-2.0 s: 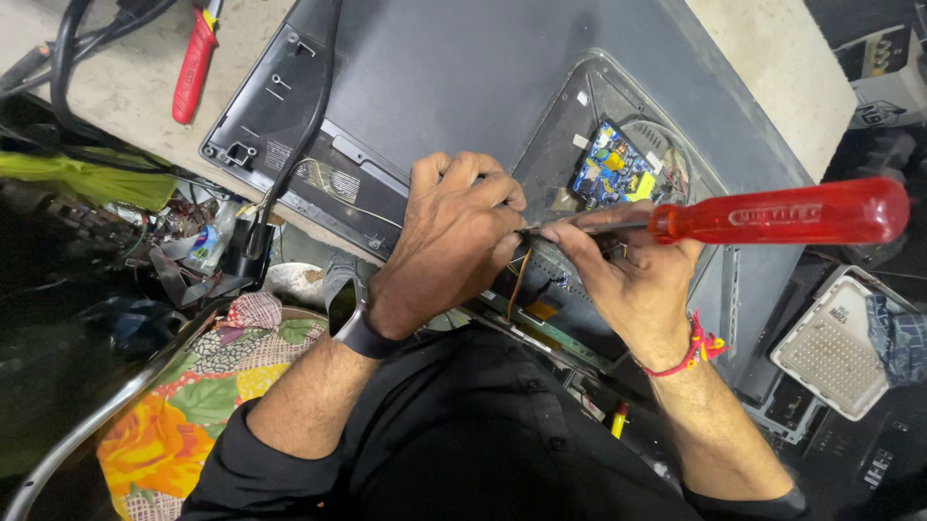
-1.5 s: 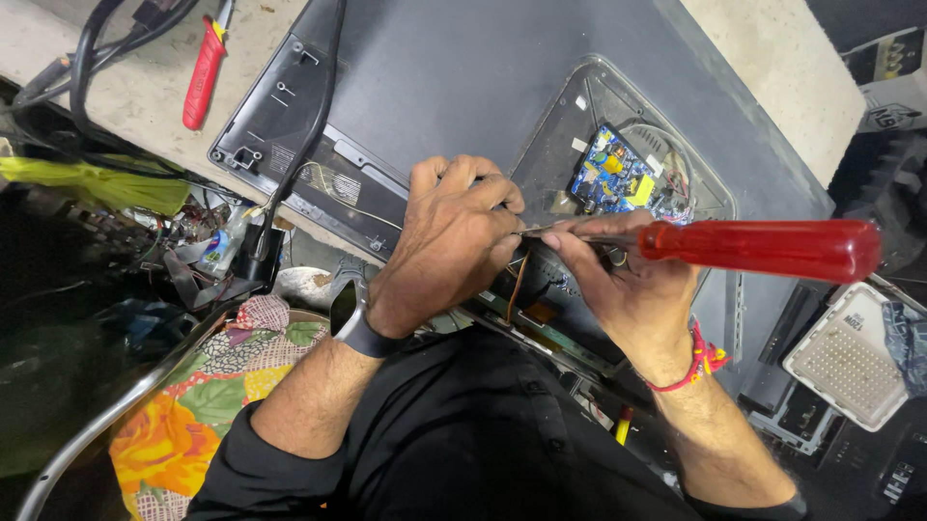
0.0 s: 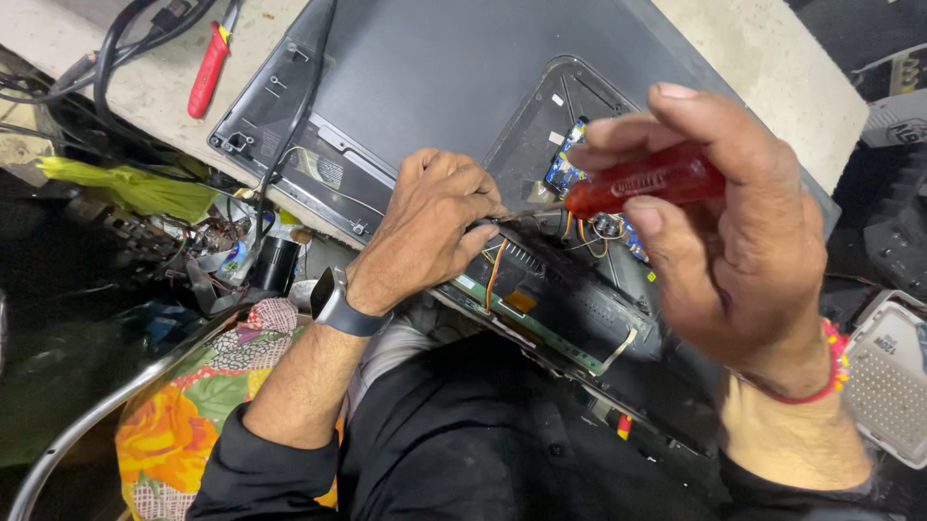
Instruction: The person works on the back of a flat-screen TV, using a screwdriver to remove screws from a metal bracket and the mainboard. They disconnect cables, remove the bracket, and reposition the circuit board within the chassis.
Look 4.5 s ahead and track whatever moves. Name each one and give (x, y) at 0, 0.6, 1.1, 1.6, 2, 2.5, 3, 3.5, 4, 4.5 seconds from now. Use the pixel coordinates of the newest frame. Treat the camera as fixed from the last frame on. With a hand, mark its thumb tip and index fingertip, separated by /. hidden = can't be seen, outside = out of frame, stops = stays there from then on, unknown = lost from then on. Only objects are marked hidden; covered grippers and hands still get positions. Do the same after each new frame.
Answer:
red-handled screwdriver: (594, 195) (643, 227) (670, 232) (697, 246) (810, 280) outside (861, 302) outside stops
blue circuit board: (582, 177) (582, 177) (582, 177) (582, 177) (582, 177) (582, 177) (582, 177) (633, 210) (633, 200) (683, 171)
left hand: (492, 240)/(501, 217) (494, 237)/(497, 214) (494, 238)/(497, 215) (495, 238)/(499, 215) (490, 242)/(497, 219) (481, 246)/(487, 224) (491, 217)/(494, 193) (555, 166)/(550, 148) (557, 180)/(539, 172) (594, 138)/(599, 127)
right hand: (587, 226)/(661, 130) (599, 214)/(667, 124) (604, 203)/(665, 109) (589, 224)/(636, 125) (593, 237)/(655, 158) (865, 304)/(898, 345) (740, 291)/(757, 299) (644, 246)/(675, 236) (660, 248)/(679, 222) (722, 235)/(723, 213)

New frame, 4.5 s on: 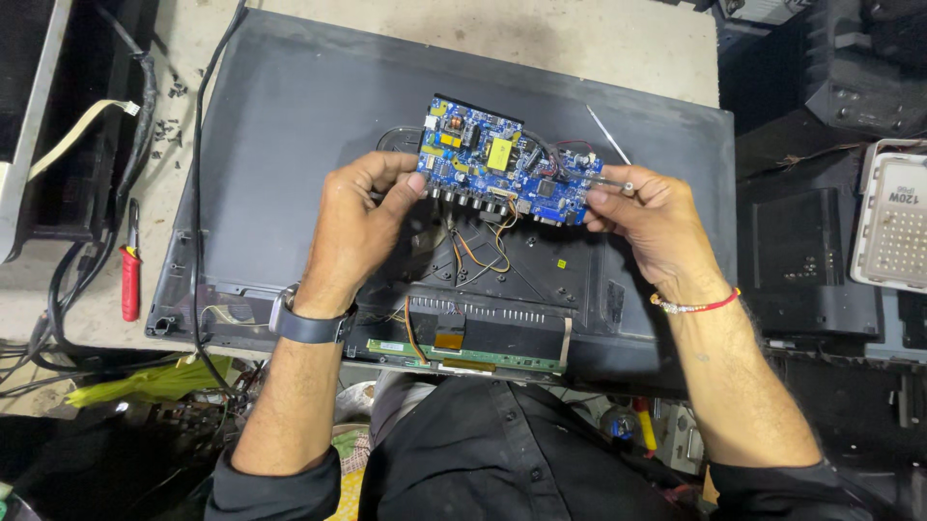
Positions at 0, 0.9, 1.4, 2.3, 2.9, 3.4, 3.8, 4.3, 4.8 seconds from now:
blue circuit board: (507, 166) (504, 139) (513, 160) (532, 222) (521, 226) (500, 211) (482, 226) (496, 230) (504, 231)
left hand: (422, 179)/(426, 167) (518, 223)/(510, 205) (499, 264)/(465, 188) (433, 198)/(441, 180) (476, 195)/(477, 176) (395, 172)/(405, 158) (406, 228)/(406, 212) (413, 229)/(415, 208) (426, 236)/(423, 215)
right hand: (597, 192)/(591, 173) (586, 183)/(576, 165) (590, 193)/(588, 171) (616, 193)/(600, 185) (595, 198)/(568, 196) (579, 214)/(568, 206) (565, 224)/(552, 217) (578, 231)/(565, 207) (590, 242)/(576, 212)

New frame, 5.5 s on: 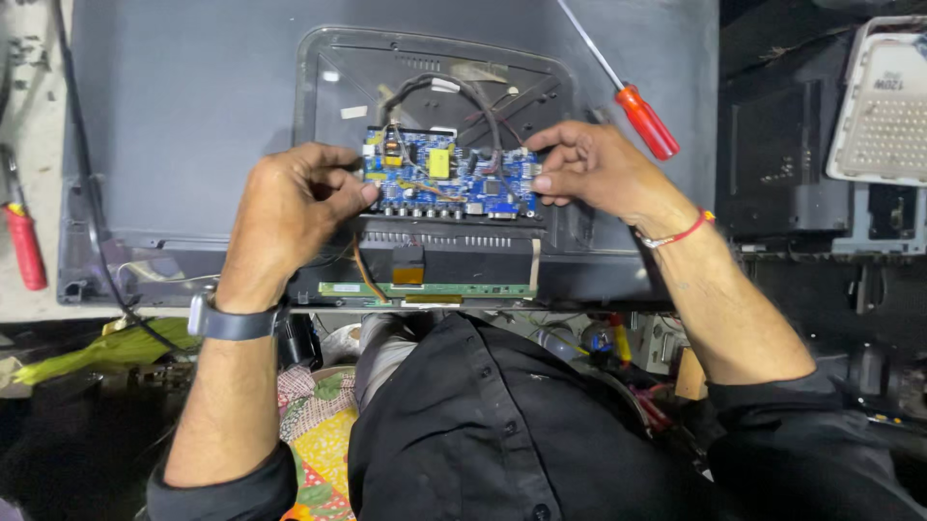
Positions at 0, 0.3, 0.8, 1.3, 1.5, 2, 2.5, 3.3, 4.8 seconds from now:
blue circuit board: (450, 175) (442, 179) (443, 181) (453, 182) (454, 182) (470, 166) (483, 156) (484, 152) (475, 161)
left hand: (371, 190)/(357, 159) (360, 194)/(346, 159) (364, 199)/(350, 166) (368, 201)/(371, 171) (372, 201)/(375, 170) (391, 186)/(377, 152) (390, 170)/(384, 141) (404, 170)/(389, 141) (367, 158)/(375, 145)
right hand: (539, 182)/(529, 149) (528, 189)/(520, 154) (530, 189)/(520, 157) (539, 194)/(529, 158) (542, 194)/(533, 156) (560, 178)/(551, 146) (575, 167)/(565, 135) (575, 164)/(566, 134) (568, 169)/(557, 139)

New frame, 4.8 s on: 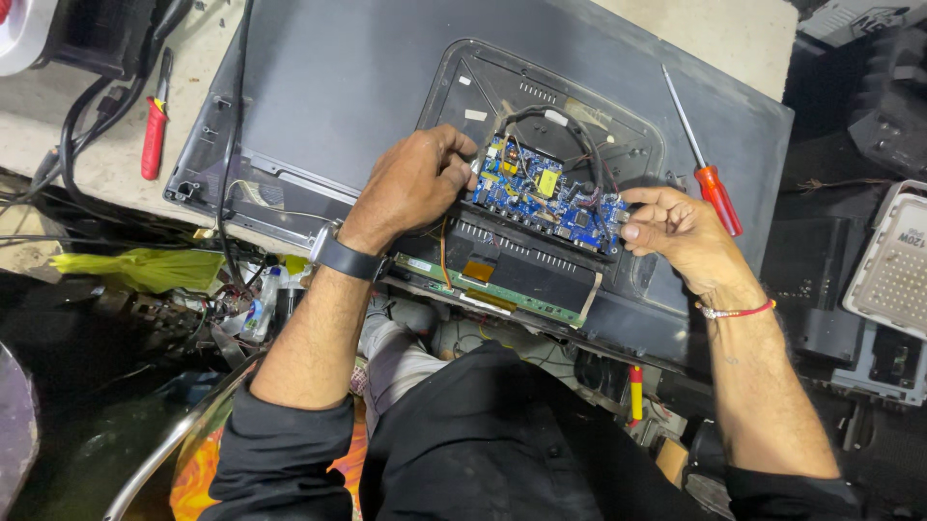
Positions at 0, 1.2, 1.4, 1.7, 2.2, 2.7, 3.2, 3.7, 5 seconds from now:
blue circuit board: (549, 197) (535, 205) (536, 204) (534, 206) (534, 206) (524, 210) (523, 213) (517, 213) (527, 215)
black perforated bracket strip: (683, 192) (683, 192) (683, 192) (683, 192) (683, 192) (683, 192) (683, 192) (683, 192) (645, 213)
left hand: (461, 164)/(469, 156) (462, 191)/(458, 164) (461, 192)/(458, 162) (462, 193)/(457, 162) (460, 193)/(457, 163) (444, 200)/(446, 164) (444, 202)/(454, 178) (438, 200)/(444, 178) (448, 203)/(441, 177)
right hand: (627, 229)/(622, 201) (614, 236)/(608, 207) (612, 237)/(606, 207) (610, 240)/(606, 207) (620, 224)/(606, 207) (621, 226)/(607, 214) (607, 243)/(599, 215) (731, 236)/(738, 224) (624, 249)/(635, 242)

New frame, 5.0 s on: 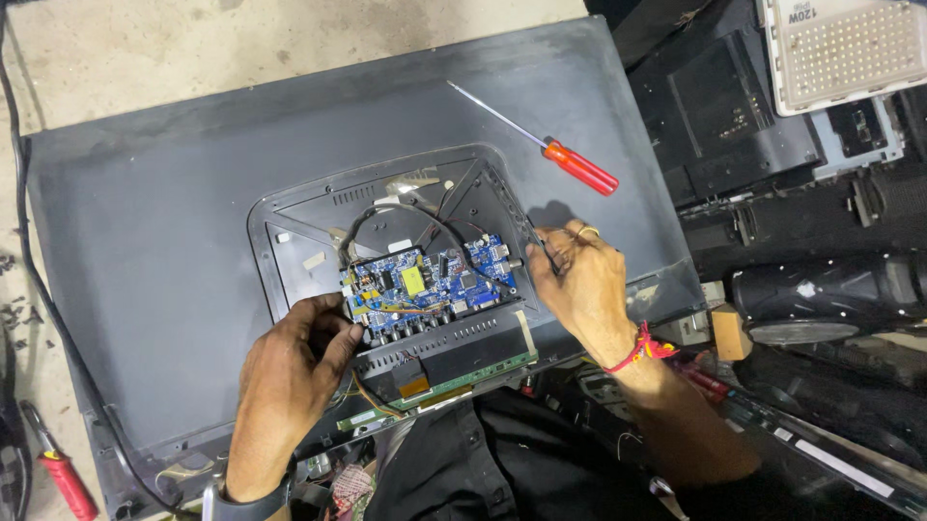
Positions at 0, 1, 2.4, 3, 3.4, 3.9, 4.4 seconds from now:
left hand: (354, 332)/(335, 308) (482, 181)/(506, 182) (493, 180)/(512, 184) (499, 177)/(513, 180) (493, 177)/(511, 168) (476, 157)/(515, 138) (468, 162)/(529, 140)
right hand: (534, 249)/(539, 235) (548, 308)/(552, 282) (549, 303)/(555, 286) (541, 306)/(546, 288) (542, 306)/(547, 291) (541, 302)/(545, 286) (540, 301)/(544, 273)

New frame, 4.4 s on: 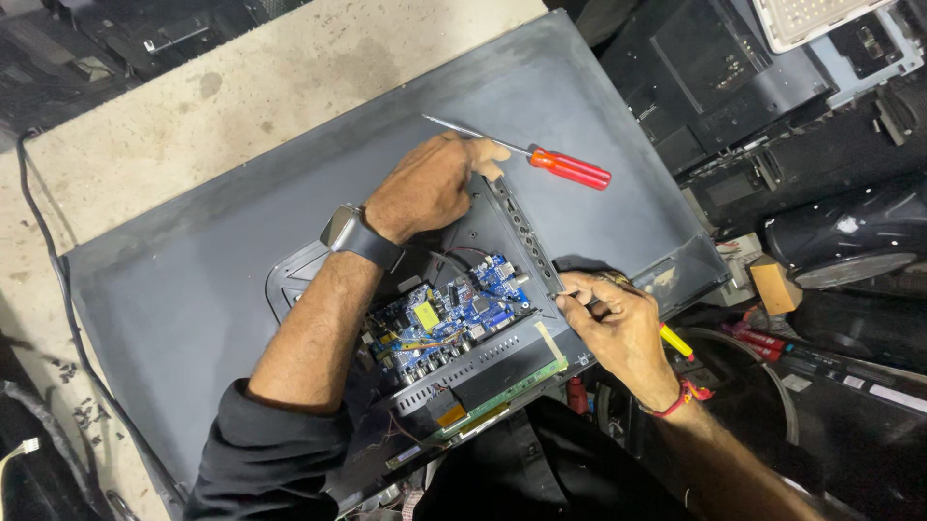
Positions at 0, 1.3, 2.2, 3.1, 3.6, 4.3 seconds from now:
black perforated bracket strip: (524, 233) (507, 243) (510, 252) (516, 242) stops
left hand: (458, 184)/(513, 148) (455, 201)/(478, 173) (446, 208)/(472, 188) (448, 203)/(481, 141) (460, 200)/(481, 142) (453, 196)/(484, 147)
right hand: (560, 301)/(558, 273) (540, 311)/(542, 285) (557, 311)/(553, 288) (566, 304)/(560, 273) (578, 297)/(567, 267) (559, 296)/(563, 261)

